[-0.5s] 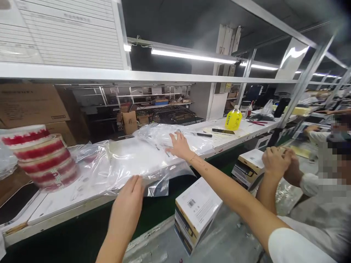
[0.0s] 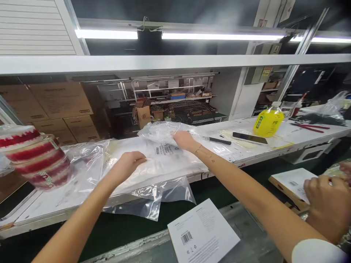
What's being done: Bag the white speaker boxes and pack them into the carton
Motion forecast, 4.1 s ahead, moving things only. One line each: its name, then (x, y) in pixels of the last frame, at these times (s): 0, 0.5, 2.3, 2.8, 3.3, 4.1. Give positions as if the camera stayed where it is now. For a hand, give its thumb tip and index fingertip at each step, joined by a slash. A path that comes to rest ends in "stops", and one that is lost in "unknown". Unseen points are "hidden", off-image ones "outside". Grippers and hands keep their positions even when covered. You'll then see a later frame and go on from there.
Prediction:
clear plastic bag: (162, 157) (151, 167) (141, 210) (165, 207) (167, 179) outside
left hand: (144, 160)/(145, 163) (109, 165)/(124, 161) (141, 173)/(147, 163) (165, 162)/(163, 162) (158, 148)/(157, 147) outside

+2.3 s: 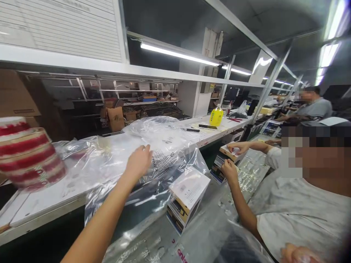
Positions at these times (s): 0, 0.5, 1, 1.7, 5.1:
clear plastic bag: (151, 179) (165, 178) (163, 159) (189, 260) hidden
left hand: (148, 151)/(148, 147) (160, 146)/(157, 148) (150, 139)/(149, 139) outside/(180, 261) unknown

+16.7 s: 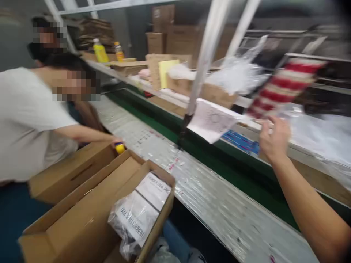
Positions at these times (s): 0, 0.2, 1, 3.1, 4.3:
white speaker box: (154, 190) (142, 187) (149, 190) hidden hidden
white speaker box: (134, 218) (132, 217) (126, 237) hidden hidden
clear plastic bag: (154, 190) (142, 187) (149, 190) hidden hidden
clear plastic bag: (131, 219) (130, 221) (123, 242) hidden hidden
right hand: (251, 127)/(238, 139) (158, 181)/(155, 182) (138, 202)/(142, 203) outside outside

